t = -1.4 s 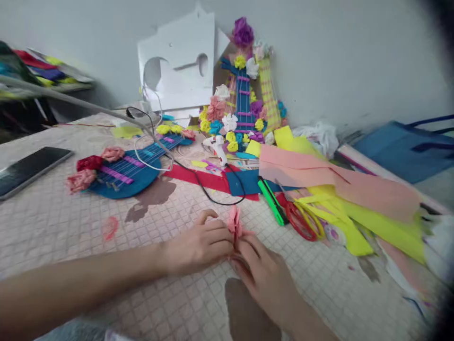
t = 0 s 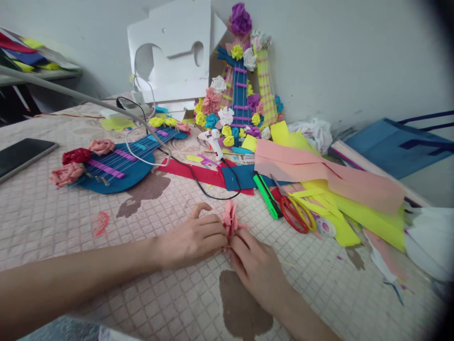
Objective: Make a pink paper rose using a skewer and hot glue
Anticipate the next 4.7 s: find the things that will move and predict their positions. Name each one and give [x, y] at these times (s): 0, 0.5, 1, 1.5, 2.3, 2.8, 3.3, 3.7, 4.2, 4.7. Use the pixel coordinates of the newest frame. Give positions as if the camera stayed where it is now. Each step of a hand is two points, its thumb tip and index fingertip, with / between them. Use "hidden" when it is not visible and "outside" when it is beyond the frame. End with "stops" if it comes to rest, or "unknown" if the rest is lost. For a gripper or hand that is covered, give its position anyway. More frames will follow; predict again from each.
left hand: [227, 242]/[221, 248] [224, 237]/[220, 246] [225, 239]/[219, 245] [227, 241]/[223, 242] [227, 240]/[224, 242] [228, 240]/[225, 241] [228, 240]/[226, 243] stops

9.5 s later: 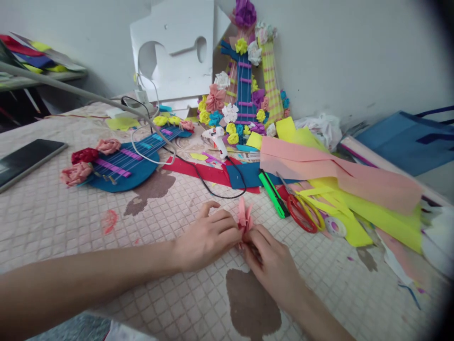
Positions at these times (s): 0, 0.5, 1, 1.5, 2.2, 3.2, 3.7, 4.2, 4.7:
right hand: [245, 244]/[244, 248] [245, 243]/[242, 244] [245, 241]/[241, 244] [246, 241]/[241, 244] [246, 240]/[240, 242] [246, 241]/[241, 243] [239, 248]/[237, 257] [240, 240]/[239, 243] [240, 241]/[237, 245]

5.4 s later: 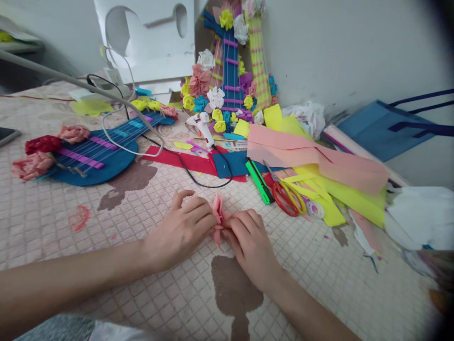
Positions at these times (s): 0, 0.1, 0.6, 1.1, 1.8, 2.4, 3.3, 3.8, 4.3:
pink paper rose: [219, 217] [218, 217] [219, 218] [218, 219] [219, 217] [219, 218] [217, 221] [216, 219] [207, 217]
wooden skewer: [226, 228] [228, 229] [224, 227] [224, 228] [230, 227] [219, 226] [238, 233] [246, 230] [265, 196]
left hand: [216, 225]/[214, 228] [216, 225]/[214, 227] [215, 225]/[212, 227] [214, 224]/[212, 226] [213, 222]/[211, 225] [213, 221]/[210, 226] [212, 225]/[209, 228] [211, 224]/[207, 229] [197, 221]/[200, 224]
right hand: [224, 229]/[223, 232] [223, 229]/[224, 232] [226, 228]/[221, 229] [222, 228]/[220, 231] [227, 228]/[224, 229] [215, 247]/[216, 255] [235, 234]/[232, 232] [252, 232]/[255, 240] [272, 207]/[269, 201]

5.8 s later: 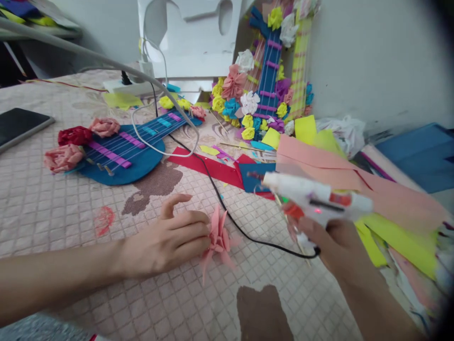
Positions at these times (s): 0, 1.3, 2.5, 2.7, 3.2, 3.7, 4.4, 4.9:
white hot glue gun: [316, 199] [275, 283] [287, 265] [292, 256] [261, 151] [242, 138] [238, 133] [239, 135]
left hand: [203, 241]/[211, 247] [204, 247]/[207, 255] [207, 236]/[212, 242] [210, 236]/[211, 241] stops
right hand: [295, 230]/[289, 223] [273, 290]/[264, 280] [277, 279]/[277, 274] [283, 270]/[287, 269] [257, 162]/[257, 160] [241, 150]/[243, 148] [241, 148]/[244, 142] [235, 217]/[235, 193]

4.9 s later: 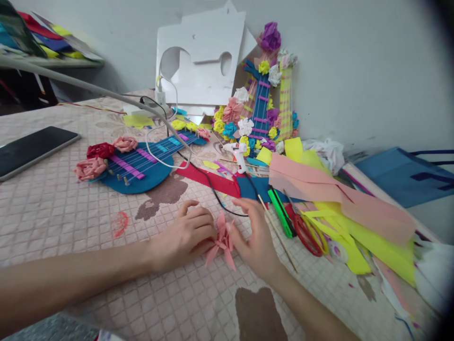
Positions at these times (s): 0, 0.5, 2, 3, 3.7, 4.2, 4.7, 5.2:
pink paper rose: [222, 241] [223, 238] [244, 227] [240, 237] [238, 238] [240, 242] [236, 242] [233, 240]
left hand: [215, 238]/[215, 243] [216, 240]/[218, 241] [232, 226]/[239, 219] [232, 238]/[238, 230] [232, 236]/[238, 227] [236, 240]/[237, 233] [228, 241]/[233, 234] [225, 239]/[232, 234]
right hand: [234, 221]/[234, 201] [227, 243]/[226, 219] [262, 236]/[252, 230] [256, 242]/[252, 244] [269, 232]/[261, 229] [274, 231]/[266, 227] [241, 260]/[232, 253] [240, 257]/[231, 251]

